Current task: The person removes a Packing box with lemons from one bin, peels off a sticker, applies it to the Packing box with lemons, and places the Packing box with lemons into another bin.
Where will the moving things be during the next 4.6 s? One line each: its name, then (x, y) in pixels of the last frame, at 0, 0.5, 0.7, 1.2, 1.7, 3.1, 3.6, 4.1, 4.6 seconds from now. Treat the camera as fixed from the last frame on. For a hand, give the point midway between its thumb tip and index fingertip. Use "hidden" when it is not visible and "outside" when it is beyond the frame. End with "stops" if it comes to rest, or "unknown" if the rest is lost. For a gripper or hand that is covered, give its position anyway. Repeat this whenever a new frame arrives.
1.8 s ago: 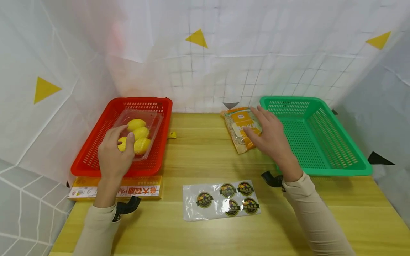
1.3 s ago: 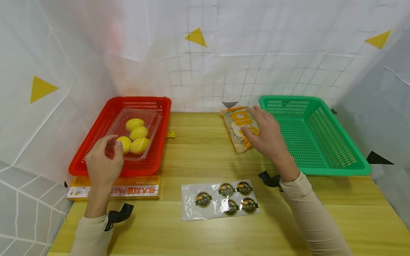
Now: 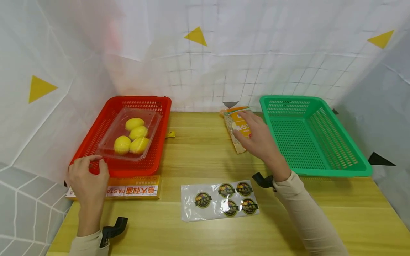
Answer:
left hand: (104, 159) (101, 166) (100, 169) (98, 173) (96, 168) (95, 166) (97, 166) stops
right hand: (239, 122) (222, 121) (220, 123) (215, 125) (199, 125) (159, 121) (147, 123) (149, 129) (148, 131)

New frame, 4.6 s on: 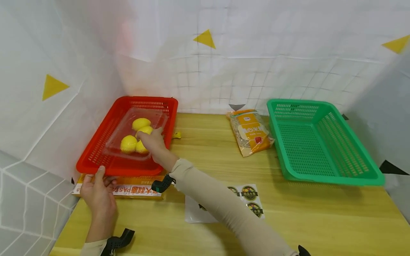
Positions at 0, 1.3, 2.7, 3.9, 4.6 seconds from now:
clear plastic box of lemons: (137, 134) (135, 133) (128, 128) (133, 125) (142, 124)
right hand: (154, 131) (157, 134) (152, 128) (158, 125) (170, 121)

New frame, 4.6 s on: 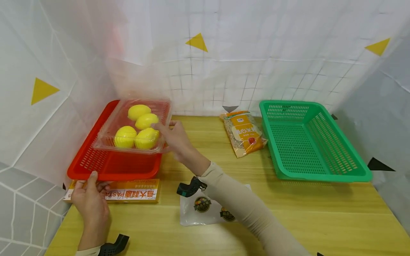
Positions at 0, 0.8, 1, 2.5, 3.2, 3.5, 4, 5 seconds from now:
clear plastic box of lemons: (135, 127) (147, 124) (149, 124) (175, 129) (182, 132) (186, 134) (192, 136) (203, 147)
left hand: (95, 170) (96, 170) (96, 170) (96, 169) (97, 170) (96, 170) (96, 170) (103, 176)
right hand: (164, 123) (176, 122) (178, 122) (202, 128) (209, 132) (213, 134) (218, 136) (225, 142)

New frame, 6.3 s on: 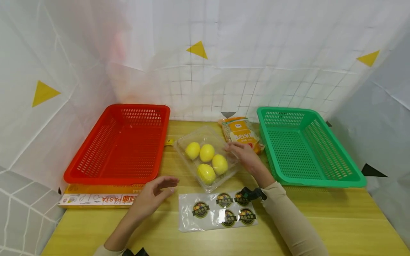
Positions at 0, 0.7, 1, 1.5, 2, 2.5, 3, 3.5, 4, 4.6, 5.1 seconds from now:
left hand: (181, 185) (180, 181) (186, 178) (182, 164) (182, 164) (183, 168) (184, 170) (184, 171) (184, 170) (182, 174) (187, 182)
right hand: (231, 145) (236, 152) (240, 150) (240, 147) (241, 146) (240, 144) (240, 146) (239, 145) (239, 145) (243, 148) (247, 158)

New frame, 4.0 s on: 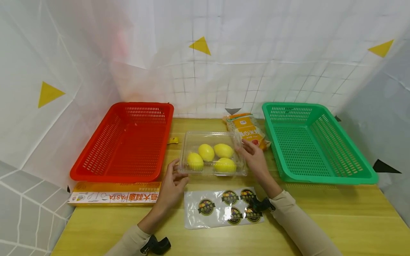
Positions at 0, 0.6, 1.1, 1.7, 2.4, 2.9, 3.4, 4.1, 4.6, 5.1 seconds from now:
left hand: (188, 168) (186, 172) (192, 180) (201, 194) (202, 197) (204, 200) (204, 201) stops
right hand: (244, 143) (248, 146) (252, 156) (226, 182) (218, 194) (219, 195) (215, 197) (212, 199) stops

